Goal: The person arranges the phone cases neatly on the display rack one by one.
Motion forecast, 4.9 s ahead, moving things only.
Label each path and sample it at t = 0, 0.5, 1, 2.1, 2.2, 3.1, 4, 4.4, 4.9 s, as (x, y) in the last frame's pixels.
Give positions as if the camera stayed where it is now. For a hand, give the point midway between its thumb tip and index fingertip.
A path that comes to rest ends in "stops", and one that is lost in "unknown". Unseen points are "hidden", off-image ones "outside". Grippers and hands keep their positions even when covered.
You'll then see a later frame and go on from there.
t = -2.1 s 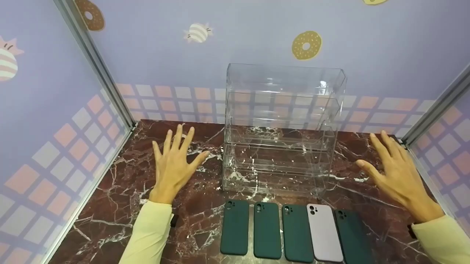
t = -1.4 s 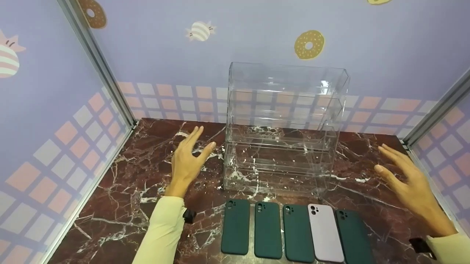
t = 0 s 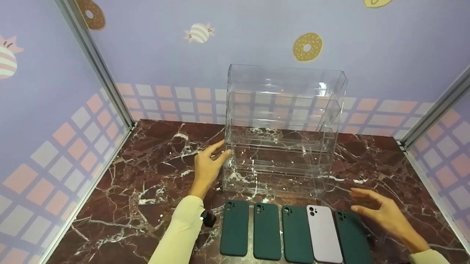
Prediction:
dark green phone case: (353, 238) (353, 238) (353, 238) (355, 237) (355, 236) (360, 222) (340, 179) (330, 148) (322, 116)
right hand: (348, 195) (344, 203) (346, 212) (349, 213) (350, 210) (364, 196) (354, 157) (347, 129) (339, 94)

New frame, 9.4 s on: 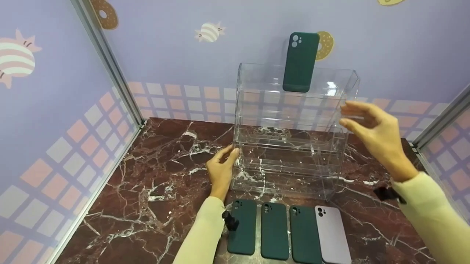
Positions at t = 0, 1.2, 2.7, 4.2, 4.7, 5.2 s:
pale lilac phone case: (333, 235) (333, 235) (333, 235) (339, 222) (339, 207) (334, 181)
right hand: (340, 111) (342, 183) (330, 213) (343, 197) (349, 186) (347, 165)

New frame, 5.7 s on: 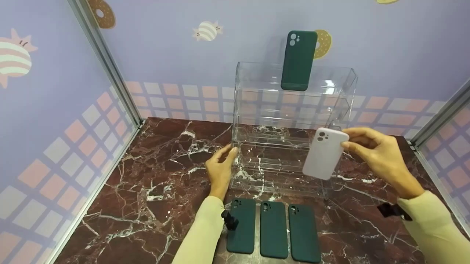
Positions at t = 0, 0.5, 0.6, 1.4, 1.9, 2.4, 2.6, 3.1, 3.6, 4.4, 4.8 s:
pale lilac phone case: (325, 153) (320, 126) (318, 122) (307, 86) (300, 80) (298, 88) (297, 90) stops
right hand: (340, 138) (336, 110) (335, 106) (320, 67) (312, 61) (307, 68) (306, 70) (304, 70) (304, 69) (315, 72) (325, 94)

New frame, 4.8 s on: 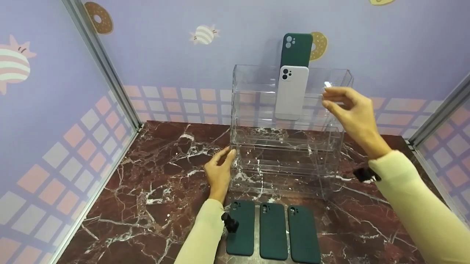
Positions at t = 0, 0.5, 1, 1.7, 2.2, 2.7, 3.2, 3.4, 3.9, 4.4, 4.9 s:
dark green phone case: (304, 235) (304, 235) (304, 235) (304, 235) (304, 235) (304, 235) (304, 235) (304, 235) (305, 236) (307, 226) (307, 208)
right hand: (321, 95) (320, 129) (322, 160) (312, 193) (305, 203) (303, 209) (302, 211) (302, 212) (306, 212) (310, 200) (313, 185)

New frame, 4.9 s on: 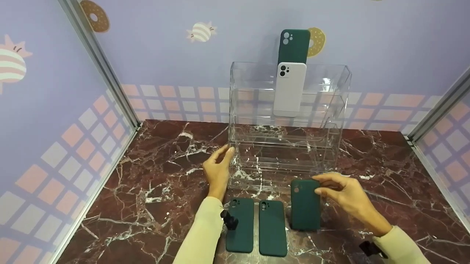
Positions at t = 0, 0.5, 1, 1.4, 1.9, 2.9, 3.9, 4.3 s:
dark green phone case: (305, 205) (305, 167) (305, 137) (301, 121) (297, 111) (290, 113) (287, 118) (286, 118)
right hand: (312, 182) (318, 150) (319, 121) (315, 103) (308, 92) (300, 94) (295, 98) (294, 98)

